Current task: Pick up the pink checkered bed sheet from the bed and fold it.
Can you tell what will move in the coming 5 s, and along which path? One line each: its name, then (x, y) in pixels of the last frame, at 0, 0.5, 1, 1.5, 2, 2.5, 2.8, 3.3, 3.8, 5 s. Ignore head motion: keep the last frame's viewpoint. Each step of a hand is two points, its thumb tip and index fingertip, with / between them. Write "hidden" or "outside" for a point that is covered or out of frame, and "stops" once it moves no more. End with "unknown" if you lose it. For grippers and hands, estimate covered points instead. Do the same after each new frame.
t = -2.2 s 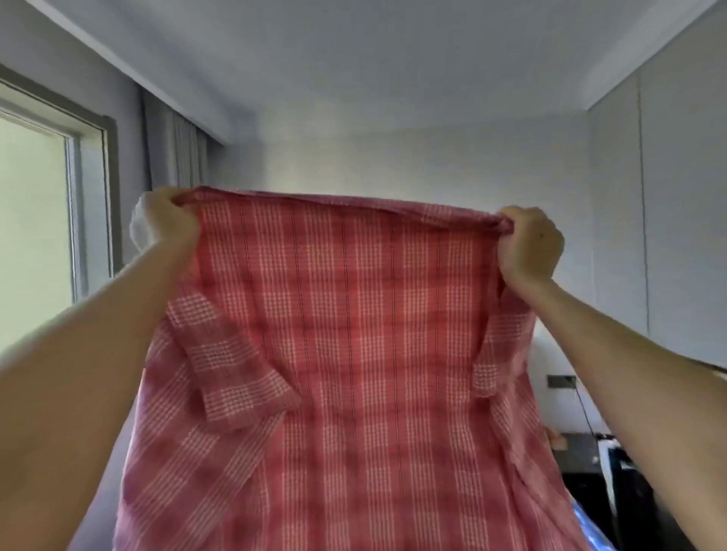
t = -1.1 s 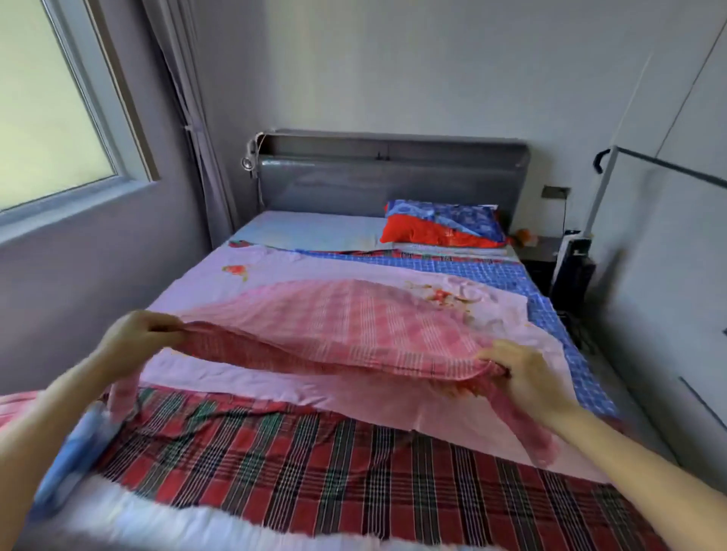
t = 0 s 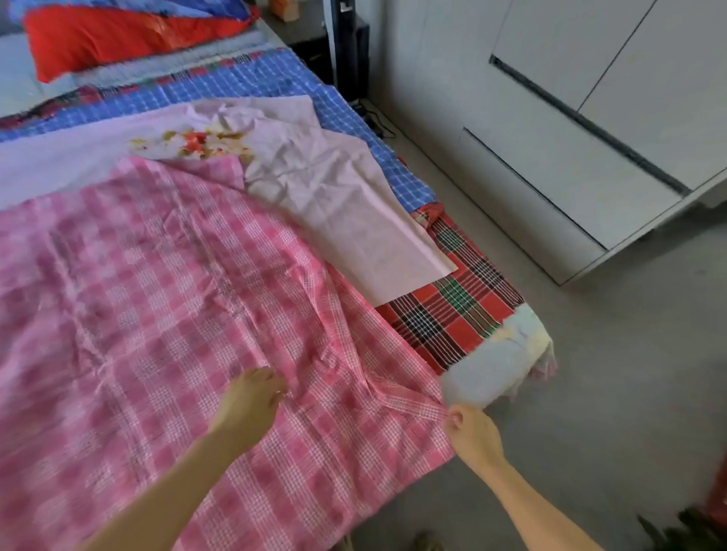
pink checkered bed sheet: (170, 352) (287, 323) (351, 384) (333, 380) (321, 370) (303, 354) (271, 327) (199, 284) (192, 252) (195, 221)
left hand: (275, 389)/(285, 391) (397, 337)/(412, 323) (410, 344)/(412, 353) (358, 373)/(372, 379) (354, 330)/(342, 324) (305, 285)/(305, 266) (283, 270)/(276, 253) (204, 243)/(201, 243) (208, 216)/(209, 216) (200, 185)/(175, 193)
right hand: (446, 421)/(444, 429) (410, 372)/(419, 360) (483, 431)/(501, 453) (451, 442)/(458, 436) (462, 434)/(461, 427) (480, 423)/(482, 416) (364, 319)/(375, 310) (289, 261)/(299, 259) (271, 228)/(271, 226) (310, 208)/(305, 204)

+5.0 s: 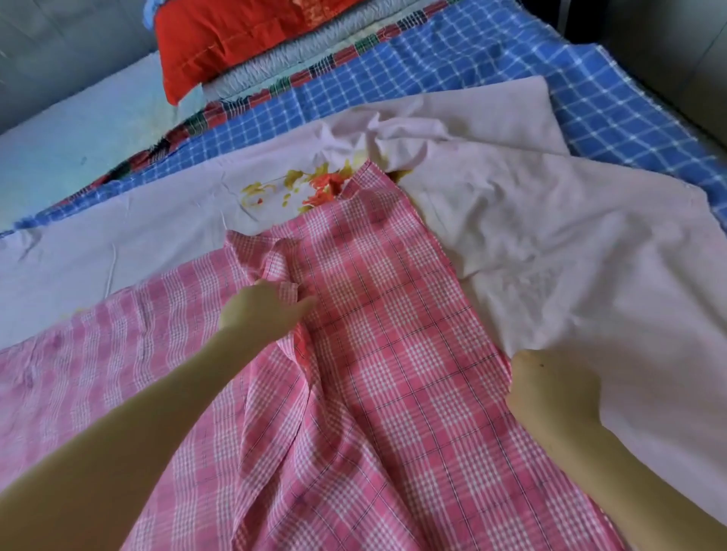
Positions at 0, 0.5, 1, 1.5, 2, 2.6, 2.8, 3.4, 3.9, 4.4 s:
pink checkered bed sheet: (290, 403) (280, 440) (328, 387) (357, 319) (349, 292) (348, 284) (320, 280) outside outside outside
left hand: (312, 296)/(270, 314) (283, 223)/(297, 223) (326, 91)/(334, 88) (351, 166)/(357, 157) (371, 150)/(353, 161) (372, 175)/(364, 178) (397, 148)/(372, 155) (520, 530)/outside unknown
right hand: (533, 373)/(529, 384) (367, 470)/(382, 428) (511, 369)/(551, 390) (529, 281)/(524, 249) (526, 282)/(520, 253) (517, 297)/(516, 257) (524, 286)/(521, 252) (597, 548)/(563, 546) unknown

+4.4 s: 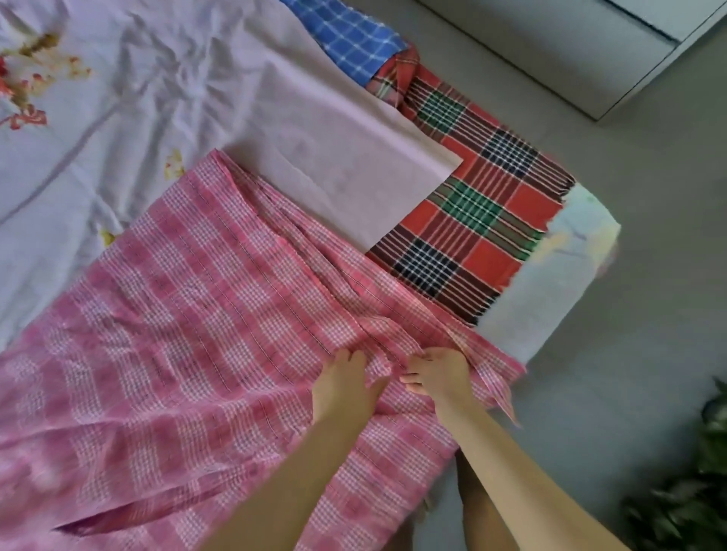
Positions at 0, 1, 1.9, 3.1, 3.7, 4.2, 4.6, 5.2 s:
pink checkered bed sheet: (216, 386) (246, 413) (293, 391) (326, 422) outside hidden hidden hidden
left hand: (387, 369)/(364, 359) (453, 379)/(450, 405) (435, 387)/(435, 413) (518, 448)/(511, 454) (369, 550)/outside unknown
right hand: (406, 362)/(403, 365) (467, 402)/(470, 412) (487, 415)/(506, 391) (526, 425)/(540, 442) (422, 542)/(379, 525) outside unknown

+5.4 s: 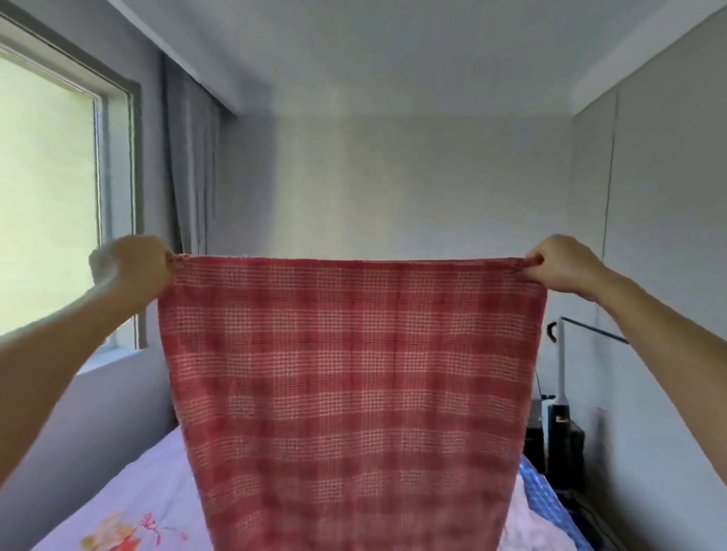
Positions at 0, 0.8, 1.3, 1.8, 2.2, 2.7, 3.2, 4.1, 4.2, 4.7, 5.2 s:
pink checkered bed sheet: (358, 403) (316, 410) (300, 266) (291, 406) outside outside outside outside outside outside outside
left hand: (182, 254)/(167, 275) (216, 335)/(218, 330) (174, 154)/(171, 147) (116, 371)/(123, 371) outside outside outside outside outside outside outside
right hand: (508, 269)/(532, 281) (441, 349)/(435, 350) (424, 148)/(418, 151) (446, 370)/(448, 376) outside outside outside outside outside outside outside

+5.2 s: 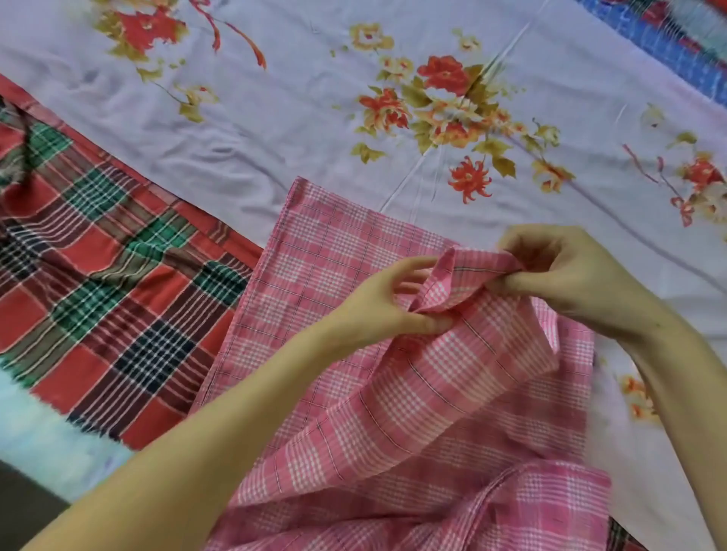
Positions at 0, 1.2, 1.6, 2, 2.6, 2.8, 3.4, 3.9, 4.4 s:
pink checkered bed sheet: (409, 392) (391, 349) (381, 356) (379, 376) (349, 415) (340, 424) (331, 442) (335, 456) (342, 427)
left hand: (452, 328)/(444, 268) (279, 218)/(269, 226) (302, 190)/(288, 193) (245, 414)/(237, 427) (262, 478)/(230, 500) (265, 499)/(251, 501) (226, 532)/(269, 538) (221, 535)/outside (144, 501)/(137, 515)
right hand: (482, 291)/(494, 284) (418, 235)/(421, 239) (458, 236)/(460, 230) (288, 356)/(268, 352) (272, 391)/(277, 407) (261, 397)/(269, 421) (276, 377)/(264, 397) (294, 382)/(280, 400) (255, 337)/(238, 349)

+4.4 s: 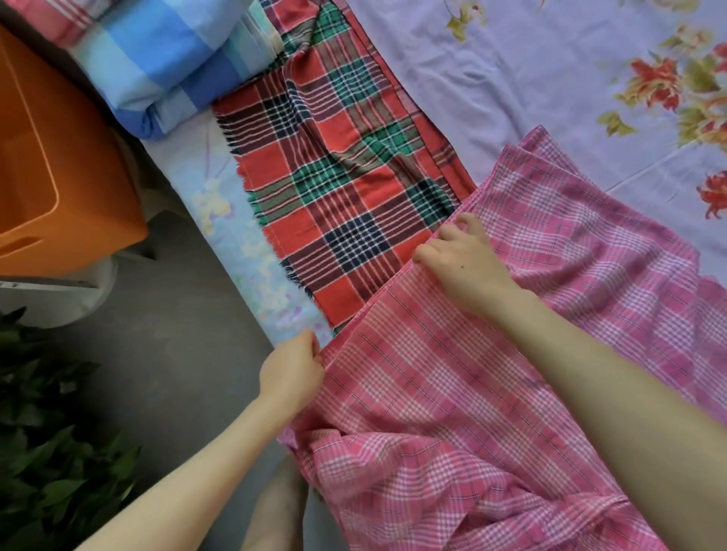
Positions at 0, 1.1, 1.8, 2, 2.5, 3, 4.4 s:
pink checkered bed sheet: (511, 375) (547, 302) (560, 341) (562, 338) (569, 337) (563, 363) (625, 535)
left hand: (313, 352)/(312, 359) (474, 201)/(471, 182) (587, 228)/(592, 200) (600, 230)/(600, 197) (593, 234)/(586, 201) (592, 234)/(595, 198) (491, 325)/(482, 325)
right hand: (448, 262)/(430, 266) (601, 136)/(598, 145) outside outside outside outside outside

